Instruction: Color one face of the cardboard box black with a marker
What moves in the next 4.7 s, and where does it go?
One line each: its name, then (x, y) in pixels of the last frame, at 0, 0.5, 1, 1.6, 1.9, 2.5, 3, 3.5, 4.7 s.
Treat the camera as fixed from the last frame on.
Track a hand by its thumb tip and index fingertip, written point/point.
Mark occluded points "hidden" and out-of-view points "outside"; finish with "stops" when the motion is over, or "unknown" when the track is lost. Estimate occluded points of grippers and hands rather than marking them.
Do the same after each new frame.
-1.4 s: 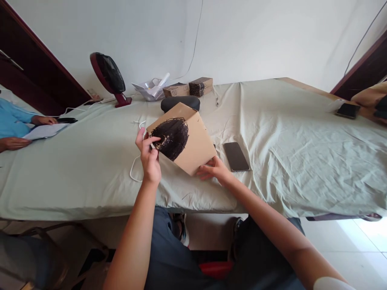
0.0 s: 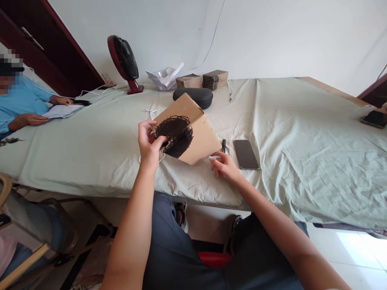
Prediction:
cardboard box with black scribbled patch: (186, 130) (184, 137) (189, 139) (189, 139) (191, 139) (190, 139) (194, 138) (191, 139) (200, 139)
black marker pen: (224, 147) (224, 148) (224, 151) (223, 154) (233, 144) (225, 161) (215, 183) (222, 182) (247, 132)
left hand: (167, 138)/(155, 124) (170, 138)/(160, 124) (175, 140)/(166, 123) (175, 140)/(167, 124) (176, 140)/(167, 125) (182, 145)/(166, 136) (186, 143)/(169, 136) (189, 136)/(164, 146) (191, 134)/(184, 116)
right hand: (210, 159)/(210, 158) (228, 155)/(228, 151) unknown

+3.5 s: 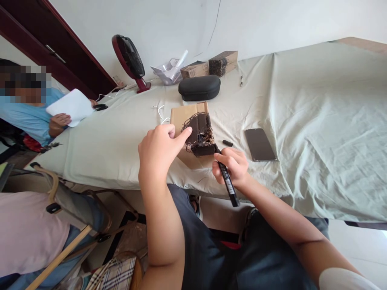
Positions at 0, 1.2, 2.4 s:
cardboard box with black scribbled patch: (193, 133) (205, 132) (204, 133)
black marker pen: (226, 177) (254, 121) (263, 169)
left hand: (191, 130)/(166, 142) (194, 127)/(186, 109) (200, 144)/(192, 114)
right hand: (216, 162)/(211, 162) (218, 119)/(223, 125) (237, 160)/(237, 163)

